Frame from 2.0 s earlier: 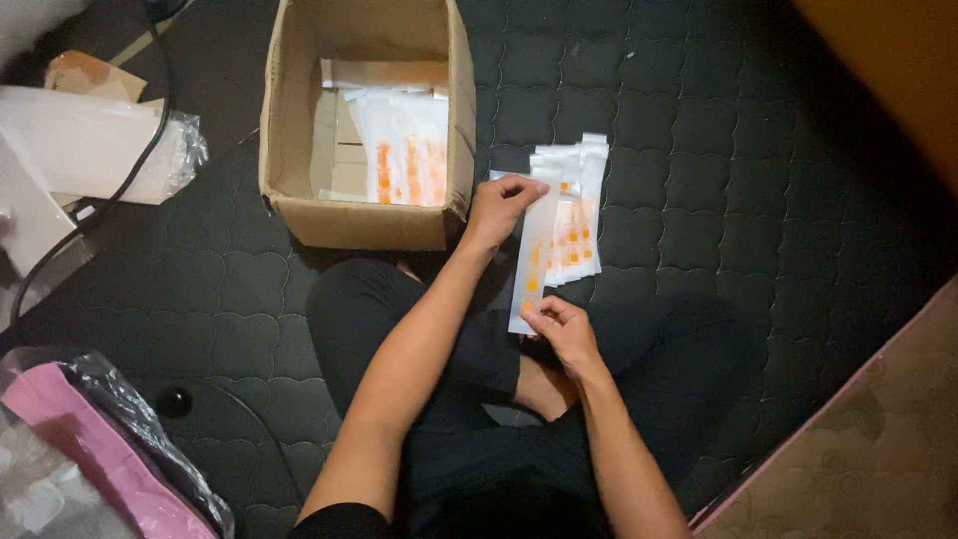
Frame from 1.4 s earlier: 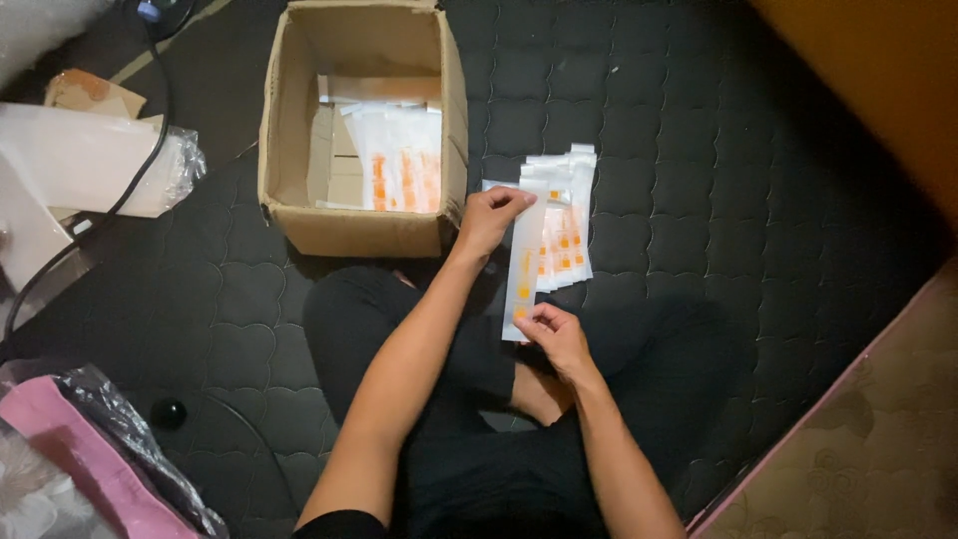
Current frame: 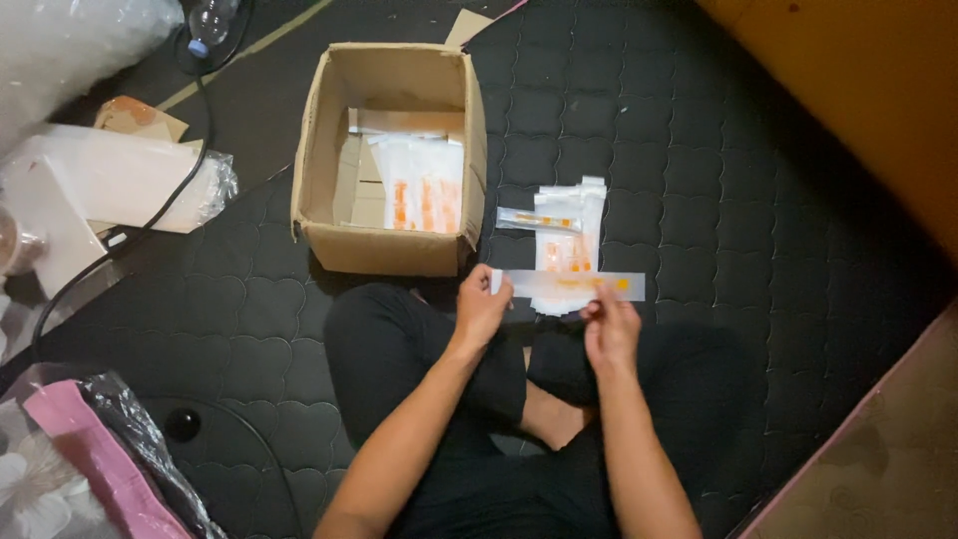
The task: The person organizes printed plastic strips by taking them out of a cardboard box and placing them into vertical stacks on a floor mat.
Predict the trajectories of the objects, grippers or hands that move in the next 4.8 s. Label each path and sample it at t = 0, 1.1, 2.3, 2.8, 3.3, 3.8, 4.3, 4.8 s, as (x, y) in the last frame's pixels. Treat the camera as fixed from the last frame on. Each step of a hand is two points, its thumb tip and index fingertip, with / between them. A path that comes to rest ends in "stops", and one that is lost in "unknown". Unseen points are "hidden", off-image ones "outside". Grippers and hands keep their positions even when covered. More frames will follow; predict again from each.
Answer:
translucent plastic strip with orange print: (567, 284) (561, 277) (546, 295) (554, 281) (552, 286) (553, 287) (576, 273) (591, 304)
left hand: (509, 282)/(505, 286) (499, 274)/(499, 273) (566, 272)/(564, 272) (566, 213)/(564, 215) (564, 220)/(560, 221) (564, 221)/(561, 223) (548, 220)/(542, 223) (532, 296)/(528, 298)
right hand: (600, 284)/(604, 293) (612, 281)/(615, 290) (554, 284)/(549, 288) (542, 333)/(541, 332) (541, 336)/(540, 334) (542, 342)/(540, 337) (611, 330)/(610, 329) (540, 296)/(541, 299)

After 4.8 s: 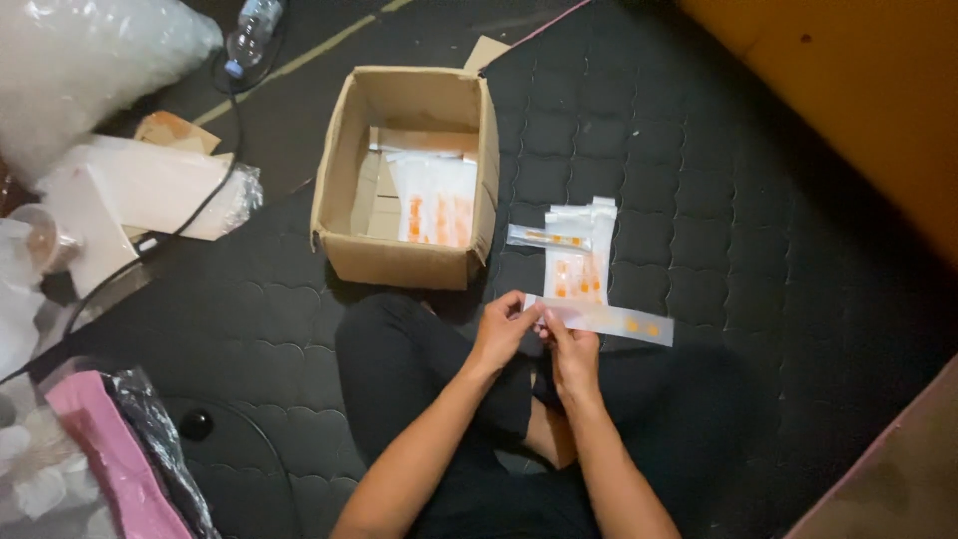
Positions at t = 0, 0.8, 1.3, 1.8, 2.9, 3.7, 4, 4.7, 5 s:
translucent plastic strip with orange print: (597, 319) (570, 299) (570, 299) (592, 327) (571, 315) (571, 316) (573, 318) (605, 324) (576, 310)
left hand: (539, 309)/(535, 312) (509, 287)/(508, 289) (509, 284)/(508, 286) (537, 361)/(534, 344) (586, 243)/(578, 244) (587, 246)/(581, 245) (585, 245)/(579, 245) (554, 311)/(551, 309) (527, 301)/(524, 299)
right hand: (546, 309)/(548, 312) (627, 309)/(632, 316) (632, 309)/(633, 318) (637, 298)/(637, 300) (558, 354)/(559, 356) (556, 357)/(557, 355) (563, 358)/(564, 360) (565, 322)/(570, 321) (567, 302)/(568, 312)

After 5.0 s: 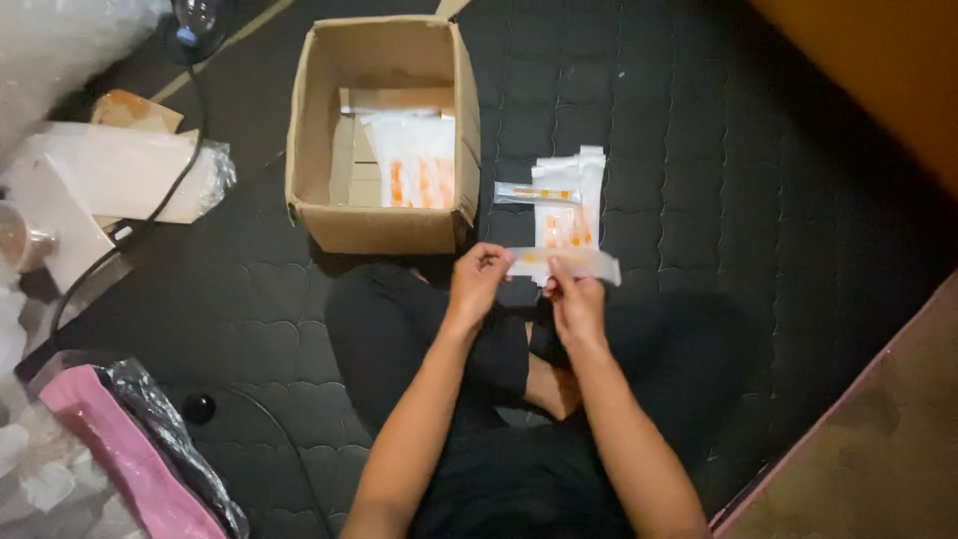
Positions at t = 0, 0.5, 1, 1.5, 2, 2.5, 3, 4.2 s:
translucent plastic strip with orange print: (561, 262) (566, 255) (567, 255) (567, 258) (565, 306) (552, 291) (543, 245) (543, 250)
left hand: (511, 258)/(509, 256) (488, 251)/(487, 248) (489, 251)/(488, 250) (489, 249)/(488, 249) (521, 288)/(525, 275) (555, 244)/(555, 260) (550, 173)/(544, 200) (552, 190)/(551, 201)
right hand: (552, 255)/(554, 265) (620, 256)/(623, 258) (620, 256)/(624, 256) (620, 258)/(624, 257) (586, 320)/(590, 333) (563, 250)/(549, 261) (548, 291)/(532, 298) (558, 251)/(566, 238)

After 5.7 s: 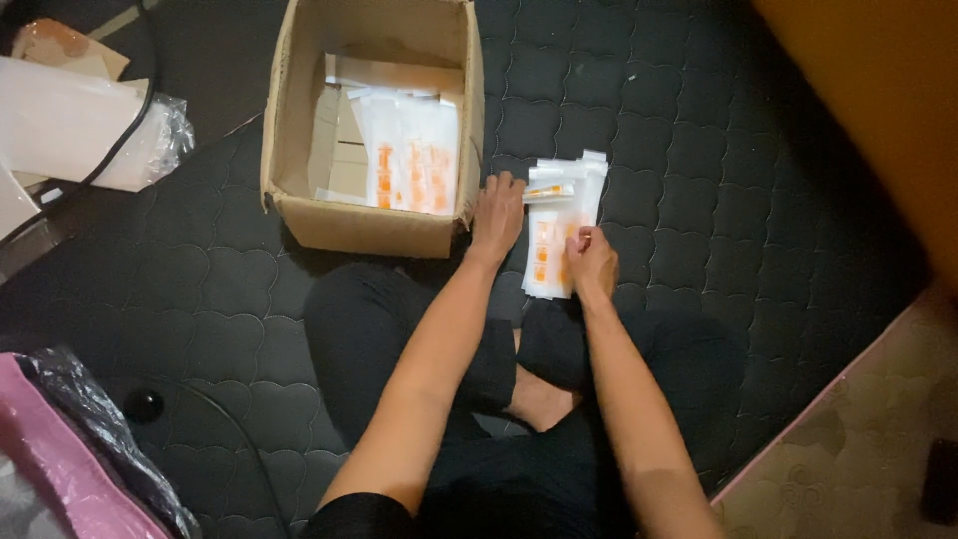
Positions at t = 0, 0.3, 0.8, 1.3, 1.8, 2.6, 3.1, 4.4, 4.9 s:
translucent plastic strip with orange print: hidden hidden hidden (420, 167) (420, 104) (528, 265) (551, 263) (538, 255) (556, 273)
left hand: (518, 198)/(518, 194) (526, 208)/(534, 193) (415, 38)/(427, 31) (417, 144)/(411, 138) (419, 82)/(414, 88) (523, 266)/(515, 237) (497, 267)/(495, 266) (482, 255)/(483, 254) (491, 281)/(491, 277)
right hand: (571, 241)/(580, 234) (576, 234)/(593, 234) (578, 232)/(594, 233) (571, 230)/(584, 231) (582, 231)/(593, 222) (552, 254)/(556, 250) (545, 257)/(548, 261) (603, 258)/(604, 262) (621, 258)/(621, 264)

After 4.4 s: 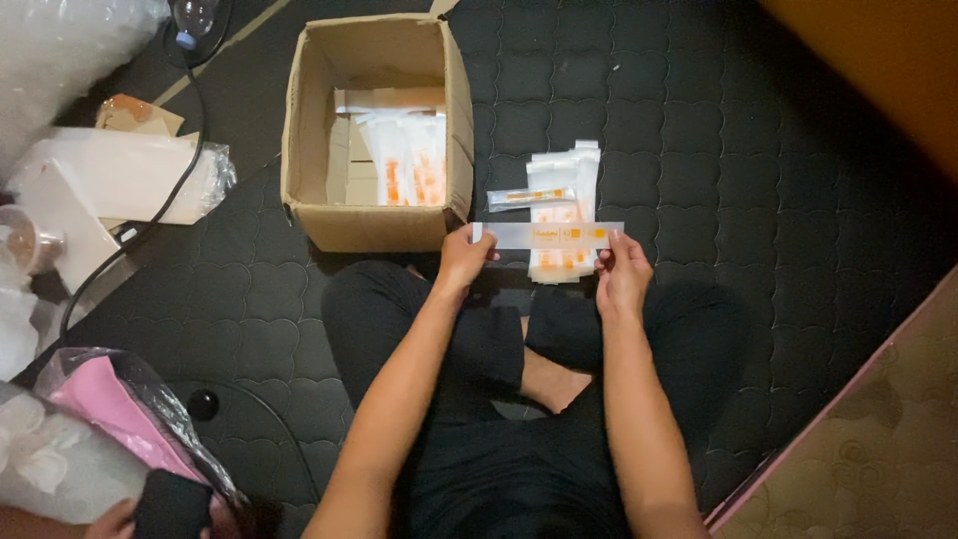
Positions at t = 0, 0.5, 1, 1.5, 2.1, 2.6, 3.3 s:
translucent plastic strip with orange print: (548, 235) (568, 251) (542, 270) (544, 250) (540, 243) (540, 244) (578, 242)
left hand: (494, 240)/(496, 240) (506, 266)/(508, 262) (552, 244)/(547, 236) (547, 171)/(546, 168) (544, 168)/(541, 168) (544, 168)/(543, 167) (528, 192)/(529, 189)
right hand: (612, 232)/(614, 237) (629, 229)/(629, 235) (554, 244)/(547, 247) (542, 278)/(548, 279) (541, 304)/(542, 299) (542, 303)/(543, 299) (621, 274)/(625, 276)

